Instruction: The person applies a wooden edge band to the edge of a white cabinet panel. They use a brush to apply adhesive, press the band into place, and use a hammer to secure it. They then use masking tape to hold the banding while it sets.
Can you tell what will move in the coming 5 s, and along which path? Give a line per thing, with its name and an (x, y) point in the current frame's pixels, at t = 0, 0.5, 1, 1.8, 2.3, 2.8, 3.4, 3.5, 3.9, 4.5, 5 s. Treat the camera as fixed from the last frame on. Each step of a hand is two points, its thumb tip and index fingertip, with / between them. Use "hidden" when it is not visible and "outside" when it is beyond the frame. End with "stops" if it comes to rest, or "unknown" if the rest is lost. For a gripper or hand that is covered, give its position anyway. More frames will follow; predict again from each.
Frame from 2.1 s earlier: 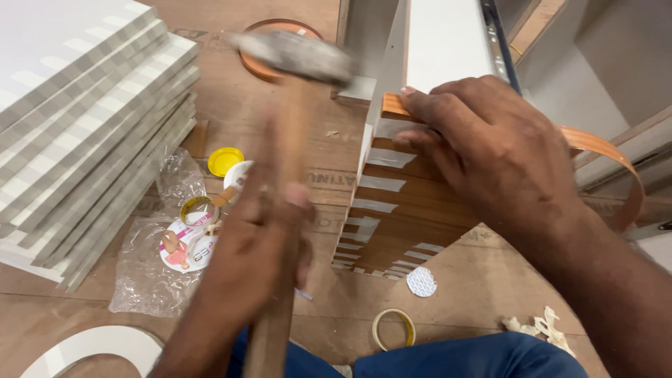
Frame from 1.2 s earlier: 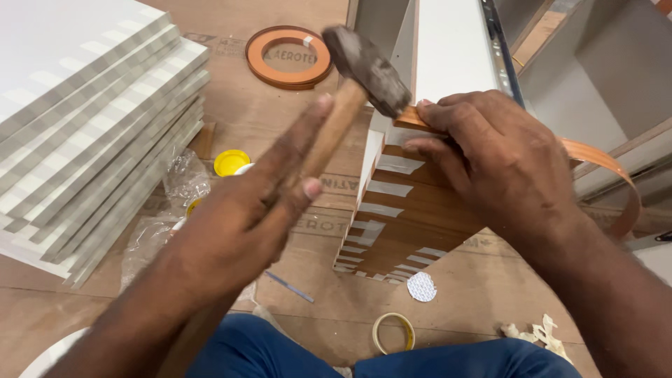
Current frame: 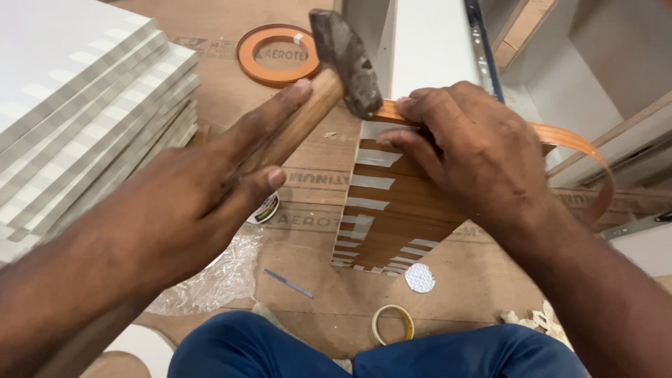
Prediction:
wooden-handled hammer: (299, 124) (280, 128) (297, 168) (160, 355) (156, 368) stops
cream masking tape roll: (393, 325) (393, 325) (393, 325) (393, 325) (393, 325) (402, 331) (391, 304) (390, 310) (341, 178) stops
wood-grain edge band strip: (556, 135) (553, 134) (554, 127) (565, 156) (569, 148) (569, 149) (523, 131) stops
left hand: (285, 175)/(300, 86) (270, 183)/(266, 101) (306, 214)/(285, 132) (164, 364)/(150, 345) (248, 333)/(244, 305) (390, 343)/(390, 337) (395, 355)/(388, 325) (405, 366)/(397, 328) (365, 169)/(379, 195) (373, 166)/(381, 200) (366, 169)/(381, 199)
right hand: (387, 139)/(414, 110) (382, 137)/(412, 108) (385, 134)/(411, 106) (373, 133)/(380, 105) (377, 125)/(384, 118) (375, 135)/(402, 111) (428, 302)/(426, 274) (418, 283)/(417, 270) (376, 61)/(390, 68) (376, 92)/(393, 85) (371, 111)/(373, 120)

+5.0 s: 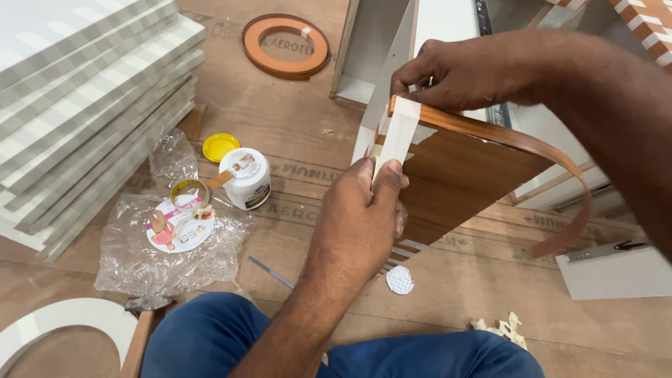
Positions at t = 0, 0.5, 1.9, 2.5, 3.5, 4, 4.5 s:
cream masking tape roll: (375, 166) (372, 173) (377, 101) (349, 93) (298, 261) (370, 272) (478, 203)
wood-grain edge band strip: (548, 152) (548, 152) (491, 120) (518, 124) (538, 137) (598, 175) (598, 175)
left hand: (397, 160)/(403, 192) (394, 160)/(402, 192) (398, 97)/(400, 93) (366, 93)/(363, 105) (322, 269)/(306, 259) (377, 289)/(376, 257) (481, 215)/(463, 234)
right hand: (402, 108)/(400, 117) (392, 116)/(406, 108) (450, 157)/(495, 139) (462, 143)/(484, 116) (511, 153)/(524, 137) (519, 166)/(546, 105) (515, 123)/(517, 132)

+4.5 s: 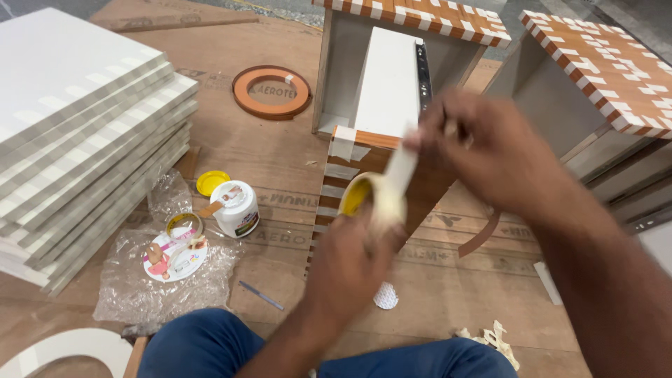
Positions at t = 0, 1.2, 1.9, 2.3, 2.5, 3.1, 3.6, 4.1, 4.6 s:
cream masking tape roll: (372, 204) (354, 202) (363, 198) (334, 323) (333, 327) (331, 342) stops
wood-grain edge band strip: (478, 239) (478, 239) (478, 239) (478, 239) (478, 239) (460, 152) (483, 152) (485, 157) (488, 159)
left hand: (390, 216)/(386, 235) (370, 193)/(381, 221) (360, 179)/(374, 204) (349, 334)/(343, 333) (356, 326)/(349, 316) (399, 174)/(415, 137) (441, 163)/(444, 152) (455, 163)/(452, 155) (456, 162)/(451, 157)
right hand: (406, 147)/(416, 154) (372, 132)/(382, 143) (358, 176)/(383, 141) (366, 180)/(394, 147) (459, 176)/(477, 149) (445, 175)/(455, 151) (464, 170)/(466, 153) (465, 174)/(466, 162) (469, 170)/(471, 155)

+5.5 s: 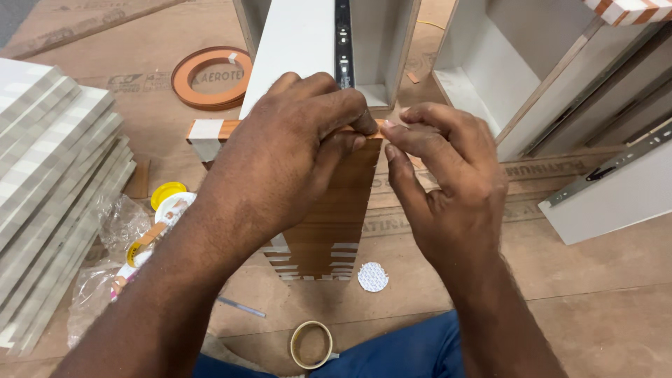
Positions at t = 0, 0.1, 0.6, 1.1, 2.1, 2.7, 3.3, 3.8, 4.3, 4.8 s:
wood-grain edge band strip: (379, 129) (378, 127) (376, 126) (373, 134) (365, 89) (354, 80) (354, 72) (360, 72) (365, 130) (371, 134)
left hand: (359, 138)/(358, 129) (357, 137)/(356, 126) (349, 137)/(354, 117) (352, 144)/(352, 120) (386, 103)/(324, 99) (371, 84)/(327, 84) (351, 80)/(338, 89) (357, 83)/(345, 80) (324, 146)/(329, 122) (340, 141)/(350, 132)
right hand: (390, 148)/(387, 124) (388, 151)/(387, 126) (377, 156)/(380, 137) (365, 163)/(372, 140) (388, 137)/(385, 120) (375, 138)/(377, 117) (346, 140)/(349, 120) (349, 138)/(354, 120) (378, 173)/(381, 141) (375, 177)/(371, 154)

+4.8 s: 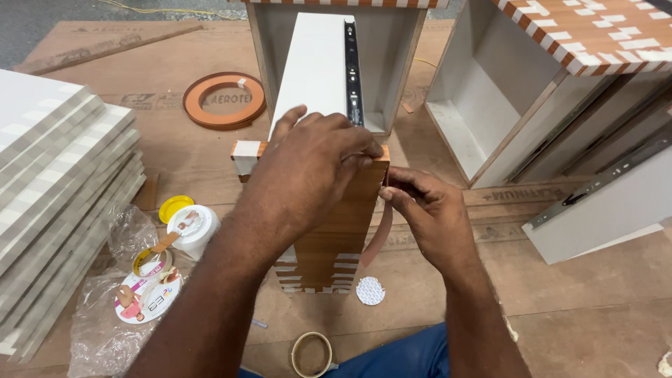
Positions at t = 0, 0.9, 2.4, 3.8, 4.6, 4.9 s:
wooden-handled hammer: hidden hidden (347, 125) (433, 124) (446, 153) (228, 224)
left hand: (365, 159)/(372, 152) (148, 267)/(143, 254) (313, 152)/(371, 81) (372, 118)/(393, 105) (391, 117)/(451, 71) (181, 267)/(185, 173)
right hand: (387, 191)/(383, 171) (382, 165)/(379, 147) (380, 179)/(371, 154) (380, 185)/(371, 165) (383, 191)/(374, 170) (394, 199)/(388, 173)

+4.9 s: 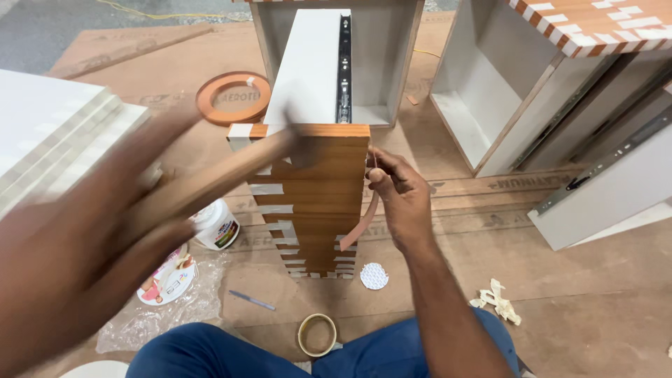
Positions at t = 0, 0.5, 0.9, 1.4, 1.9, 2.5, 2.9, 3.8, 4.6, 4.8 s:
wooden-handled hammer: (210, 184) outside outside outside stops
cream masking tape roll: (316, 335) (316, 335) (316, 335) (316, 335) (320, 319) (324, 276) (294, 216) (305, 188) (310, 196) (312, 197)
wood-grain edge band strip: (365, 131) (377, 124) (374, 126) (371, 127) (381, 126) stops
left hand: (175, 229)/(175, 146) (133, 354)/(114, 337) (119, 359)/(106, 351) (285, 338)/(286, 317) (330, 329)/(326, 319) (326, 308)/(323, 288) (305, 210)/(322, 229) (308, 173)/(328, 201) (304, 172)/(326, 200) (305, 168)/(327, 199)
right hand: (374, 172)/(371, 150) (373, 211)/(369, 193) (393, 201)/(388, 186) (374, 211)/(370, 195) (419, 230)/(424, 215) (354, 285)/(347, 271) (296, 130)/(319, 136) (301, 122)/(311, 127) (299, 144)/(323, 135) (302, 152)/(321, 131)

